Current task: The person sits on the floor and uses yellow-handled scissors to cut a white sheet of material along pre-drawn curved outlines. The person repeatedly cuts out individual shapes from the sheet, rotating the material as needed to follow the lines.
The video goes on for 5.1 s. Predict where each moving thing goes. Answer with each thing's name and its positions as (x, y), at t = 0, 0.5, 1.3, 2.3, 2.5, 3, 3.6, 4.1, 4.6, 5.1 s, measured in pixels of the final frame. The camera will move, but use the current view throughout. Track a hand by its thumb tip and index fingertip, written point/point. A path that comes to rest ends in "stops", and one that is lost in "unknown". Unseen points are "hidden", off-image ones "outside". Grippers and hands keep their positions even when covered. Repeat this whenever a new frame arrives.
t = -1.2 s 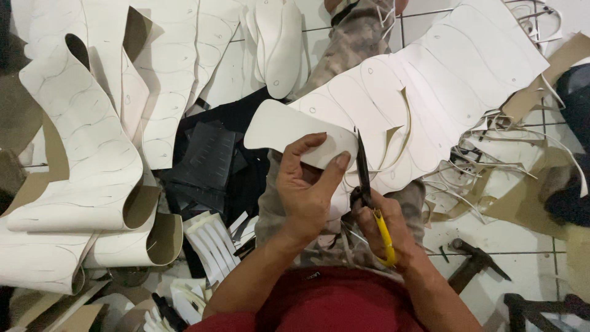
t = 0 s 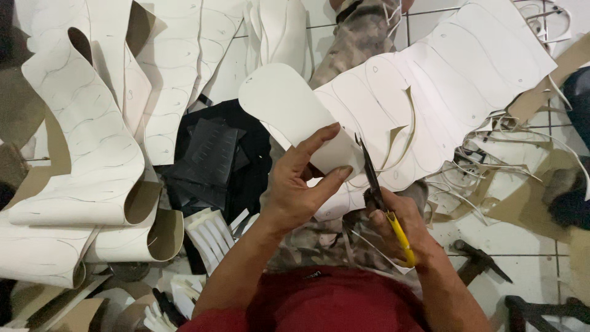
yellow-handled scissors: (380, 203) (384, 205) (414, 184) (416, 179) (419, 180) (421, 177) (419, 180) (411, 177) (388, 179) (368, 230)
white insole-shaped cutout: (300, 118) (300, 121) (242, 88) (262, 35) stops
white sheet with drawn outlines: (424, 103) (424, 103) (424, 103) (424, 103) (397, 111) (401, 102) (384, 96) (384, 88) (387, 88) (390, 88)
left hand: (347, 172)/(332, 130) (341, 176)/(334, 134) (266, 143)/(230, 98) (296, 194)/(274, 156) (325, 188)/(324, 165) (319, 162)/(304, 128) (294, 155)/(279, 131) (302, 157)/(288, 134) (284, 144)/(270, 127) (307, 158)/(305, 128)
right hand: (375, 209)/(372, 215) (377, 216)/(381, 217) (410, 183)/(392, 198) (416, 176)/(395, 191) (413, 178)/(395, 190) (416, 178)/(400, 191) (409, 181)/(390, 191) (392, 176)/(383, 190) (365, 195)/(370, 192) (363, 239)/(364, 248)

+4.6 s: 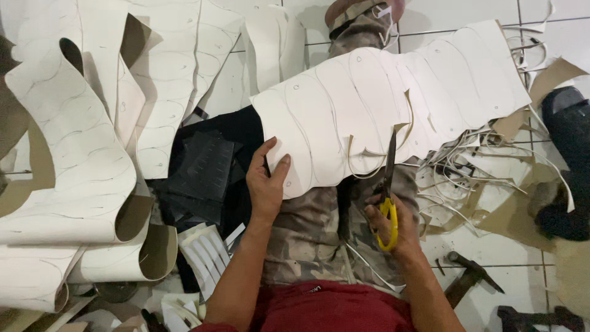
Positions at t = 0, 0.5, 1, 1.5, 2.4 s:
yellow-handled scissors: (387, 192) (369, 243) (367, 246) (360, 236) (354, 230)
white sheet with drawn outlines: (389, 106) (393, 107) (389, 109) (390, 117) (384, 124)
left hand: (286, 158)/(272, 140) (311, 172)/(308, 142) (326, 177)/(312, 137) (328, 190)/(314, 152) (312, 190)/(298, 156)
right hand: (365, 208)/(369, 205) (364, 252)/(365, 261) (365, 256)/(348, 261) (357, 245)/(348, 258) (349, 236)/(347, 258)

